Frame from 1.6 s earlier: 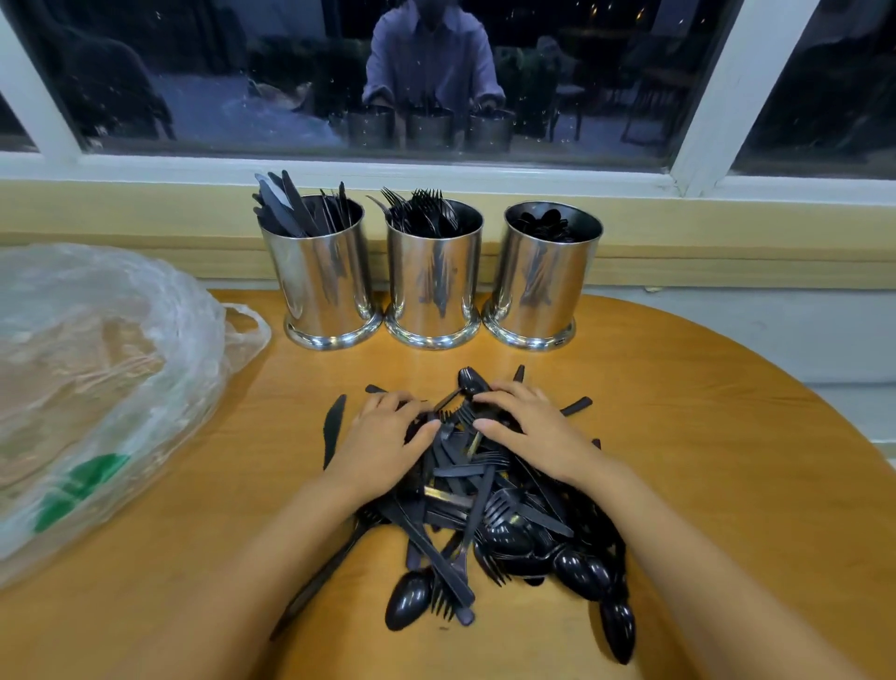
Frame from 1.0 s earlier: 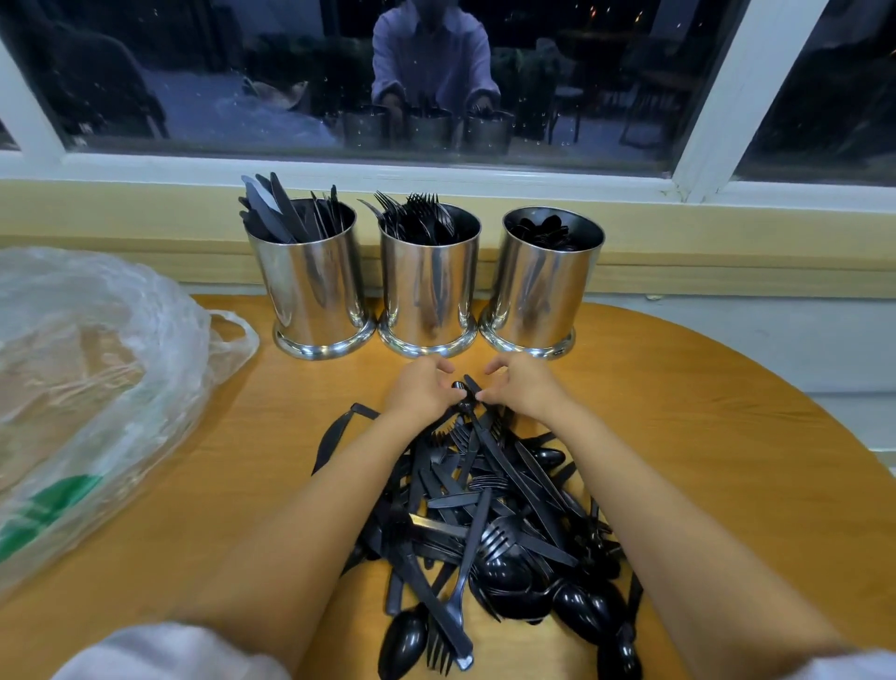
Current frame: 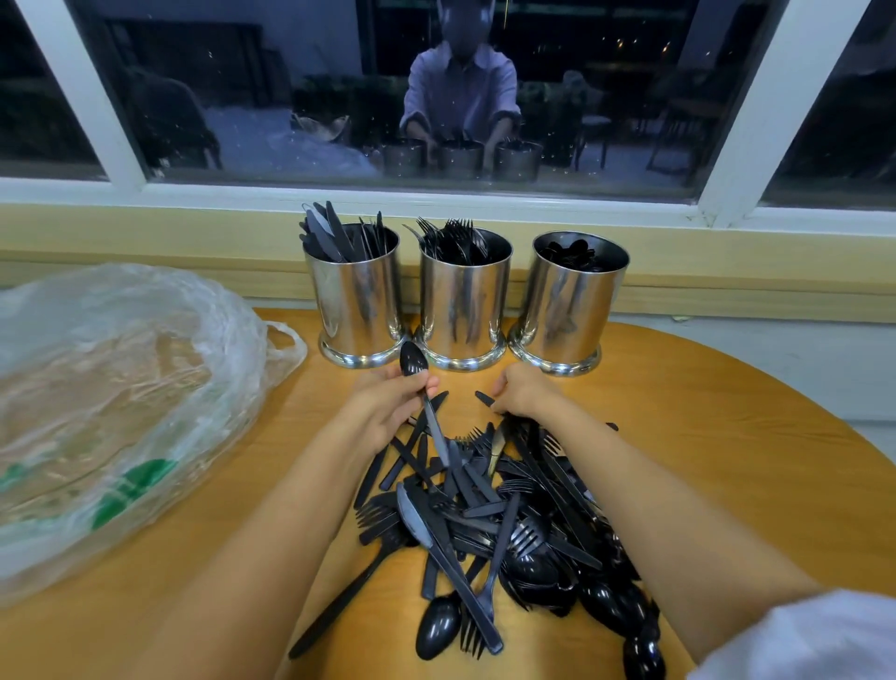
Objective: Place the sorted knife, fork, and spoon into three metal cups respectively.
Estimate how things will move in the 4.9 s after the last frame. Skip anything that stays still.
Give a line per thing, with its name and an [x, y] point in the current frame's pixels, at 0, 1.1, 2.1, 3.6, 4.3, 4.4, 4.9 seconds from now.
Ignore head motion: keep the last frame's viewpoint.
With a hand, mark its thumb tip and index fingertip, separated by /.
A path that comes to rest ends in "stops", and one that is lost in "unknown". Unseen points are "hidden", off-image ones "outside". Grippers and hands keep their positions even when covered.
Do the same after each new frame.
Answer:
bunch of black plastic cutlery: hidden [421, 503] [401, 509] [454, 473] [396, 450] [381, 451] [370, 471]
black plastic spoon: [424, 397] [418, 507] hidden hidden hidden hidden hidden
black plastic knife: hidden hidden [546, 374] [459, 453] hidden hidden hidden
black plastic knife: hidden hidden hidden [517, 387] [403, 433] hidden hidden
left hand: [429, 380]/[424, 367] [428, 455]/[467, 453] [417, 471]/[442, 457] [459, 444]/[480, 432] [410, 423]/[426, 415] [392, 425]/[410, 416] [385, 442]/[402, 430]
right hand: [493, 407]/[494, 397] [466, 486]/[470, 479] [576, 344]/[574, 335] [541, 443]/[539, 448] [513, 504]/[499, 490] [503, 523]/[483, 509] [515, 497]/[512, 493]

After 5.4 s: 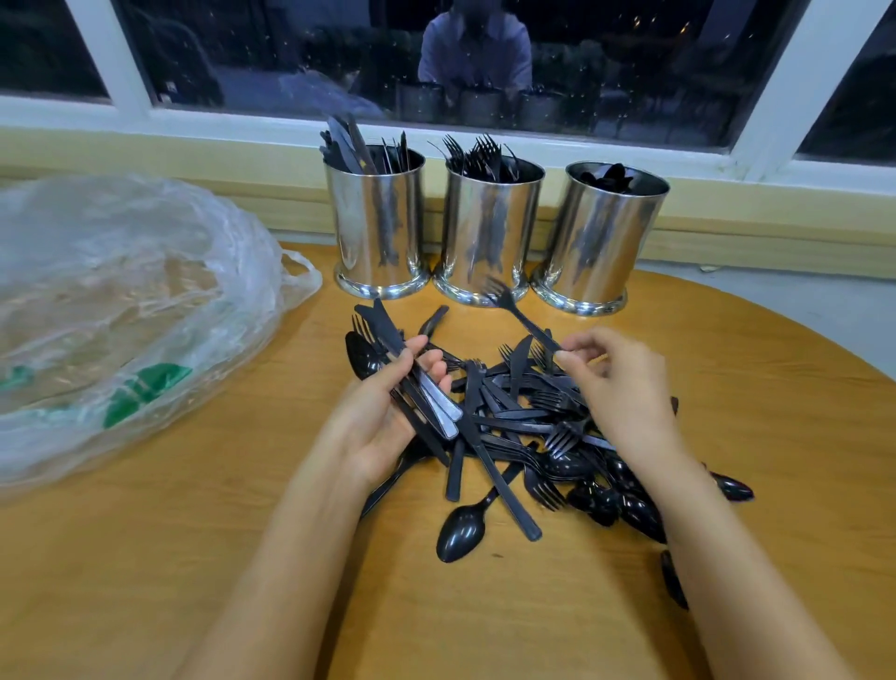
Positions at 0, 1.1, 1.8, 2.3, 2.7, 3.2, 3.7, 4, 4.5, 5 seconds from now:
bunch of black plastic cutlery: [403, 379] [334, 364] [335, 357] [386, 371] [401, 373] [339, 364] [346, 365] [354, 363] [380, 377] [367, 367]
black plastic knife: hidden [412, 354] [426, 350] [447, 327] [409, 358] hidden hidden hidden hidden hidden
black plastic fork: hidden hidden hidden hidden hidden hidden [429, 321] [466, 309] [471, 306] [385, 380]
left hand: [417, 351]/[437, 339] [347, 338]/[364, 326] [352, 338]/[369, 325] [403, 349]/[419, 339] [412, 346]/[430, 341] [347, 334]/[362, 329] [353, 336]/[367, 330] [363, 338]/[379, 331] [391, 341]/[405, 337] [375, 336]/[386, 328]
right hand: [560, 351]/[559, 348] [443, 310]/[436, 309] [461, 317]/[456, 311] [475, 368]/[466, 362] [432, 391]/[438, 386] [457, 342]/[453, 335] [447, 322]/[428, 311] [475, 256]/[478, 277] [527, 293]/[514, 289] [404, 386]/[399, 389]

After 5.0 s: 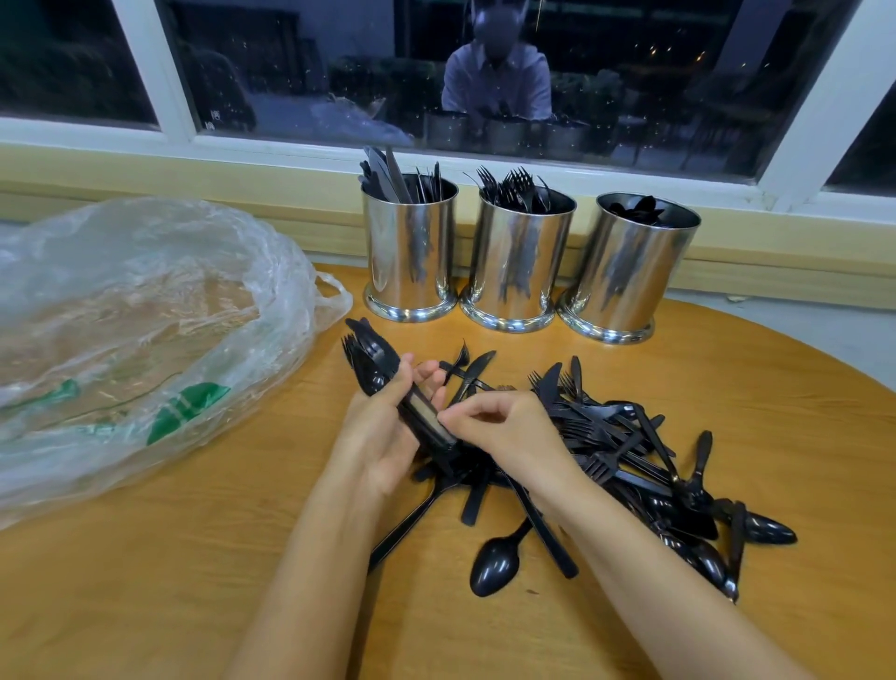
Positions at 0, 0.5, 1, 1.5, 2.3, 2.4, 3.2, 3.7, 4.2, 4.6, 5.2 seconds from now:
bunch of black plastic cutlery: [402, 393] [369, 391] [387, 392] [423, 397] [381, 387] [381, 387] [383, 393] [388, 393] [338, 379] [329, 382] [341, 385]
black plastic fork: [454, 367] [437, 391] [467, 348] [433, 395] hidden hidden hidden hidden hidden hidden hidden
black plastic knife: hidden hidden hidden hidden [458, 384] [450, 371] [461, 364] [434, 320] [346, 369] hidden hidden
black plastic knife: hidden [402, 418] [402, 418] [402, 418] [402, 418] [402, 418] [402, 418] [402, 418] [402, 418] [403, 420] [414, 403]
left hand: [411, 362]/[422, 354] [381, 362]/[390, 352] [402, 365]/[411, 354] [434, 358]/[449, 359] [390, 356]/[401, 349] [389, 355]/[401, 349] [394, 358]/[403, 352] [397, 365]/[410, 353] [346, 353]/[354, 346] [333, 354]/[343, 346] [347, 357]/[357, 349]
right hand: [440, 414]/[435, 417] [434, 369]/[430, 371] [480, 367]/[477, 341] [454, 410]/[457, 406] [434, 390]/[454, 362] [436, 388]/[446, 357] [480, 378]/[482, 390] [465, 352]/[454, 337] [455, 366]/[450, 368] [401, 404]/[398, 399] [450, 395]/[433, 393]

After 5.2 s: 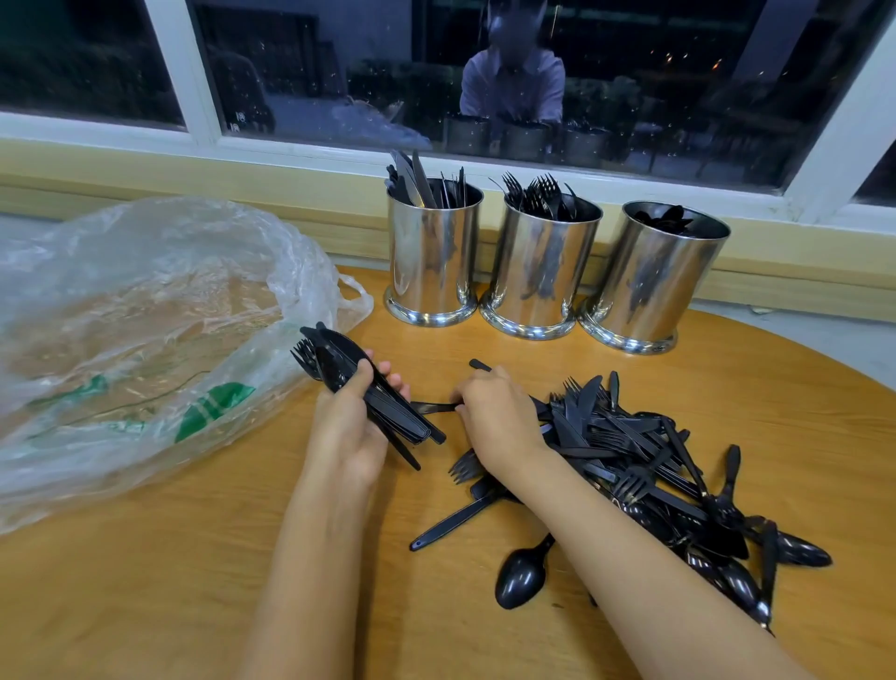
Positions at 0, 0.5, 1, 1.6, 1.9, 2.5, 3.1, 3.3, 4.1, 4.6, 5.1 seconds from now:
bunch of black plastic cutlery: [367, 388] [384, 390] [413, 403] [422, 405] [435, 408] [441, 410] [462, 417] [468, 419] [441, 410] [461, 415] [461, 417]
black plastic knife: [437, 408] [444, 337] [438, 395] hidden hidden hidden hidden hidden hidden hidden hidden
black plastic knife: hidden [490, 440] [500, 442] [512, 444] [517, 431] [532, 365] hidden hidden hidden hidden hidden
black plastic knife: hidden hidden hidden hidden hidden hidden [561, 338] [495, 387] hidden hidden hidden
black plastic knife: hidden hidden hidden hidden hidden hidden [555, 440] [552, 437] [543, 429] [531, 389] [481, 419]
left hand: [373, 361]/[383, 353] [395, 365]/[404, 362] [420, 373]/[436, 370] [433, 377]/[441, 368] [447, 381]/[452, 370] [454, 385]/[459, 374] [475, 391]/[478, 382] [476, 393]/[490, 386] [458, 389]/[462, 372] [475, 393]/[473, 378] [475, 391]/[478, 388]
right hand: [472, 401]/[455, 398] [462, 351]/[462, 356] [463, 402]/[468, 395] [527, 440]/[526, 423] [537, 433]/[540, 422] [559, 388]/[554, 390] [579, 374]/[566, 363] [533, 412]/[528, 398] [552, 437]/[566, 442] [542, 420]/[541, 410] [534, 425]/[535, 427]

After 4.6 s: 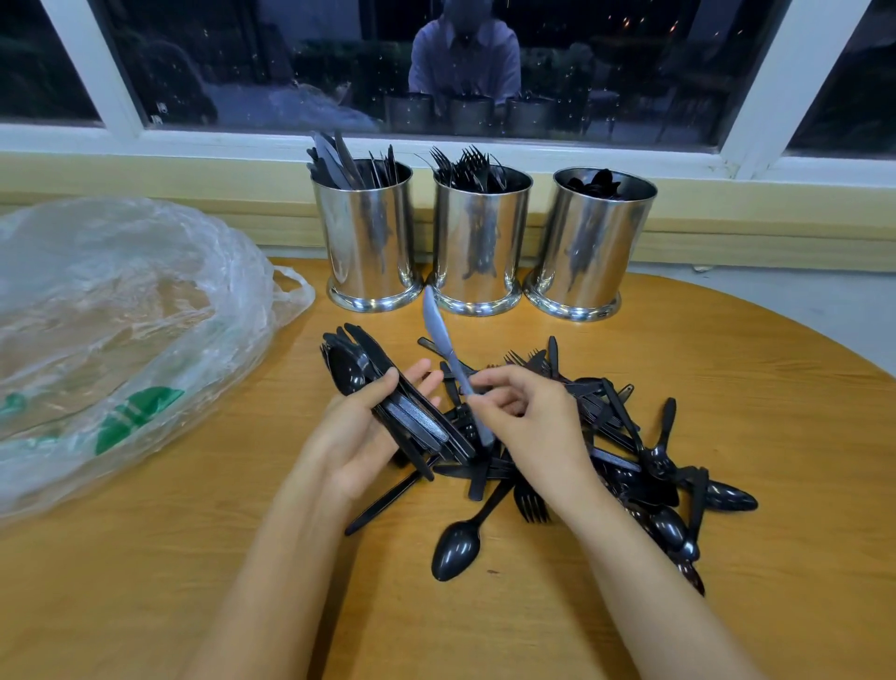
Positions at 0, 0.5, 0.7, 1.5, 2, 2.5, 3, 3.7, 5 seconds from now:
bunch of black plastic cutlery: [393, 397] [392, 399] [392, 397] [392, 398] [393, 398] [385, 396] [354, 382] [352, 388] [407, 405]
black plastic knife: [456, 365] [411, 399] hidden hidden hidden hidden hidden hidden hidden
black plastic spoon: hidden hidden hidden [568, 345] [466, 333] [381, 392] [334, 379] hidden hidden
black plastic spoon: [468, 534] [468, 534] [468, 534] [468, 534] [468, 534] [468, 534] [468, 534] [455, 520] [393, 402]
left hand: [405, 374]/[404, 359] [405, 372]/[407, 368] [407, 373]/[411, 358] [407, 374]/[413, 362] [404, 372]/[412, 364] [402, 352]/[405, 363] [367, 362]/[376, 353] [371, 368]/[374, 357] [432, 362]/[435, 371]
right hand: [472, 395]/[469, 384] [462, 400]/[462, 401] [517, 376]/[516, 377] [546, 340]/[555, 335] [517, 360]/[522, 353] [435, 413]/[430, 404] [492, 410]/[487, 402] [445, 521]/[429, 512] [428, 415]/[429, 416]

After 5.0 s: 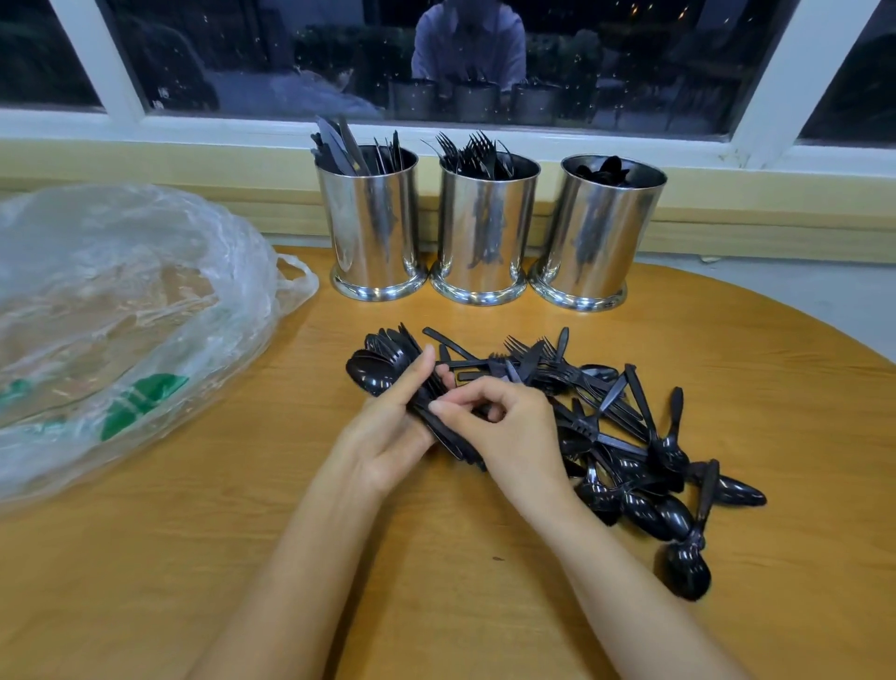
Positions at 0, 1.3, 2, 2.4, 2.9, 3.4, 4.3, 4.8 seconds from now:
bunch of black plastic cutlery: [413, 393] [394, 389] [410, 393] [390, 386] [391, 387] [382, 383] [423, 398] [357, 370]
black plastic fork: hidden [552, 340] [442, 366] hidden hidden hidden hidden hidden
black plastic knife: hidden [482, 385] [482, 385] [482, 385] [479, 386] [482, 368] [482, 350] [384, 367]
left hand: [438, 350]/[441, 359] [417, 358]/[413, 347] [428, 351]/[433, 359] [404, 358]/[409, 347] [406, 360]/[405, 345] [395, 358]/[395, 342] [442, 373]/[452, 359] [372, 336]/[377, 330]
right hand: [434, 403]/[435, 404] [567, 331]/[578, 325] [479, 375]/[466, 365] [501, 369]/[492, 359] [493, 395]/[484, 356] [510, 384]/[509, 368] [499, 380]/[488, 349] [471, 392]/[463, 391]

